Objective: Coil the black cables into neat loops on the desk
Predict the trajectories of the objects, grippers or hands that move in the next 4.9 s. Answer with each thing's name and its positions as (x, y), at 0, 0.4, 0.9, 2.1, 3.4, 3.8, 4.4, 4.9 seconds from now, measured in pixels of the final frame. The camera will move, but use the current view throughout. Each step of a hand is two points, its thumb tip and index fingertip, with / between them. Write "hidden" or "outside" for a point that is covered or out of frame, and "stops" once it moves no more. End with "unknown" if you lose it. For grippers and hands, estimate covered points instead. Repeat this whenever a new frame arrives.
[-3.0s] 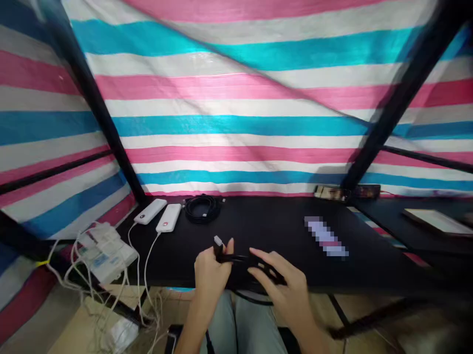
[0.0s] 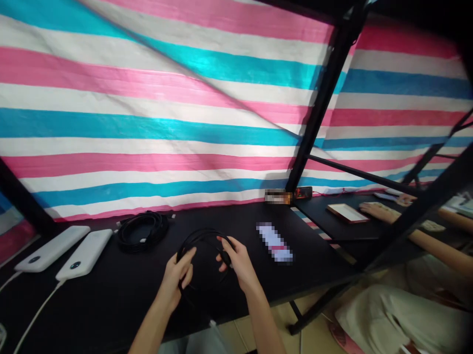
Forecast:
black cable with silver plugs: (205, 258) (198, 227) (198, 231) (199, 234) (201, 238) stops
left hand: (196, 247)/(183, 264) (187, 213)/(184, 221) (185, 216)/(185, 220) (181, 224)/(180, 223) (186, 230)/(182, 233) (189, 225)/(191, 219) (189, 227)/(192, 224) (194, 226)/(194, 220)
right hand: (223, 238)/(217, 239) (204, 215)/(209, 205) (209, 215)/(209, 214) (215, 220)/(216, 219) (215, 225)/(213, 221) (215, 225)/(209, 220) (213, 225)/(209, 221) (214, 225)/(212, 222)

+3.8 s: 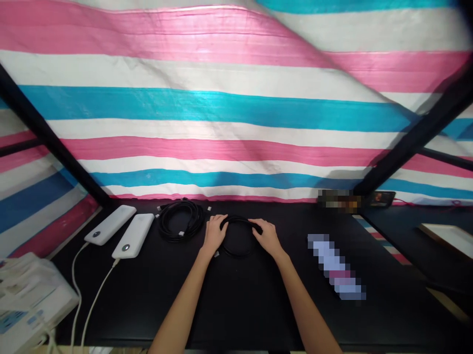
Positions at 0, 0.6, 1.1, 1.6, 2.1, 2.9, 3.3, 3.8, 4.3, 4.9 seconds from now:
black cable with silver plugs: (239, 235) (239, 238) (241, 236) (239, 229) (238, 215) stops
left hand: (226, 223)/(228, 215) (226, 224)/(228, 221) (232, 226)/(232, 219) (246, 250)/(244, 242) (239, 229)/(240, 227) (232, 225)/(232, 218) (232, 225)/(228, 218) (234, 229)/(231, 218) (230, 226)/(230, 216) (197, 219)/(194, 221)
right hand: (255, 228)/(249, 220) (253, 228)/(248, 221) (255, 228)/(252, 223) (258, 224)/(258, 217) (261, 218)/(259, 215) (259, 224)/(257, 219) (252, 226)/(249, 219) (255, 227)/(251, 222) (258, 226)/(254, 222) (261, 226)/(256, 222)

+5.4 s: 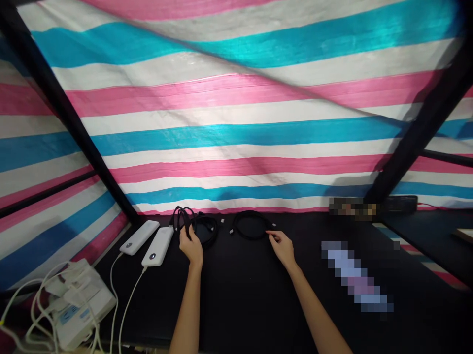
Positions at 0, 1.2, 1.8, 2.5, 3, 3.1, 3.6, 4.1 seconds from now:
black cable with silver plugs: (186, 222) (263, 271) (254, 287) (275, 340) (276, 315) (257, 309) (230, 308) outside
left hand: (191, 227)/(189, 224) (274, 314)/(274, 297) (245, 300)/(249, 301) outside outside outside outside unknown
right hand: (271, 235)/(267, 233) (277, 261)/(269, 245) (243, 335)/(253, 283) outside outside outside/(332, 352) outside/(409, 336) outside/(464, 353)

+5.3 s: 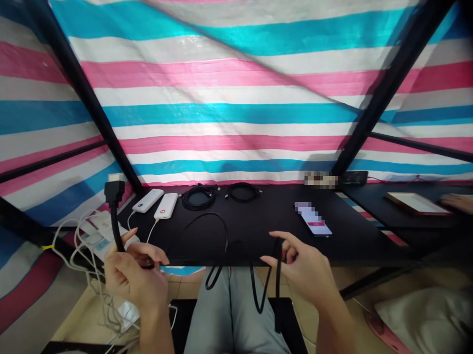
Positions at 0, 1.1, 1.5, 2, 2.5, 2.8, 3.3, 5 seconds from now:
black cable with silver plugs: (223, 256) (235, 249) (243, 244) (255, 267) (255, 265) (247, 253) (231, 230) (231, 235)
left hand: (113, 252)/(145, 241) (158, 230)/(177, 227) (186, 224)/(203, 226) (197, 227)/(208, 227) (215, 232)/(219, 219) (240, 254)/(243, 235) (207, 223)/(214, 238) unknown
right hand: (267, 257)/(274, 238) (248, 240)/(249, 220) (257, 231)/(269, 219) (255, 225)/(259, 244) (264, 225)/(262, 218) (254, 219)/(253, 206) (256, 219)/(249, 226) (244, 226)/(238, 215)

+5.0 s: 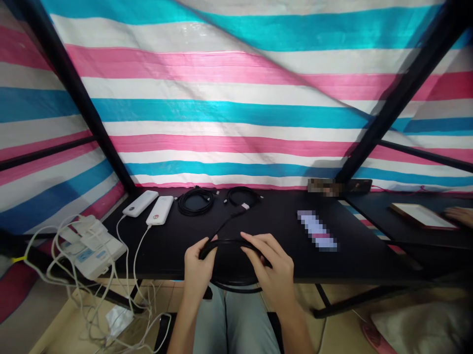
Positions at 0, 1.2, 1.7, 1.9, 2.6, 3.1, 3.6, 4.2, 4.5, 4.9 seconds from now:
black cable with silver plugs: (233, 258) (236, 264) (234, 269) (235, 271) (241, 256) (247, 256) (244, 244) (251, 262) (257, 267) (258, 271)
right hand: (247, 247)/(241, 234) (259, 254)/(254, 229) (248, 249)/(245, 243) (251, 246)/(248, 249) (264, 237)/(258, 252) (270, 237)/(263, 239) (272, 237)/(266, 237) (279, 247)/(276, 246) (281, 252)/(275, 245) (281, 248)/(267, 247)

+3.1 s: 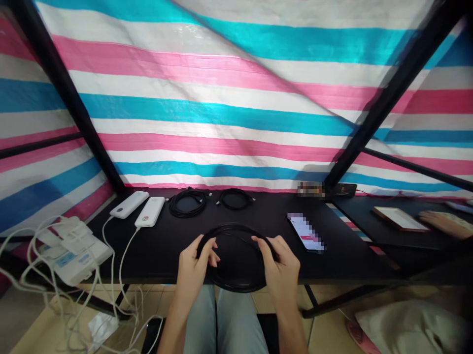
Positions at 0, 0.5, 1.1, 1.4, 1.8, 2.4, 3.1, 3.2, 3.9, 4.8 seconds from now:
black cable with silver plugs: (236, 258) (234, 246) (240, 264) (245, 269) (247, 273) (242, 268) (239, 275) (239, 275) (240, 248) (244, 238)
left hand: (212, 237)/(214, 247) (206, 235)/(210, 248) (227, 244)/(222, 251) (230, 248)/(216, 272) (225, 254)/(215, 258) (226, 243)/(209, 266) (219, 249)/(216, 264) (217, 250)/(218, 261) (237, 234)/(231, 246) (231, 232)/(226, 231)
right hand: (259, 239)/(252, 241) (261, 239)/(256, 239) (267, 249)/(265, 247) (269, 254)/(264, 247) (269, 250)/(256, 249) (266, 250)/(261, 241) (253, 255)/(253, 239) (252, 255)/(250, 246) (254, 233)/(253, 225) (261, 226)/(259, 226)

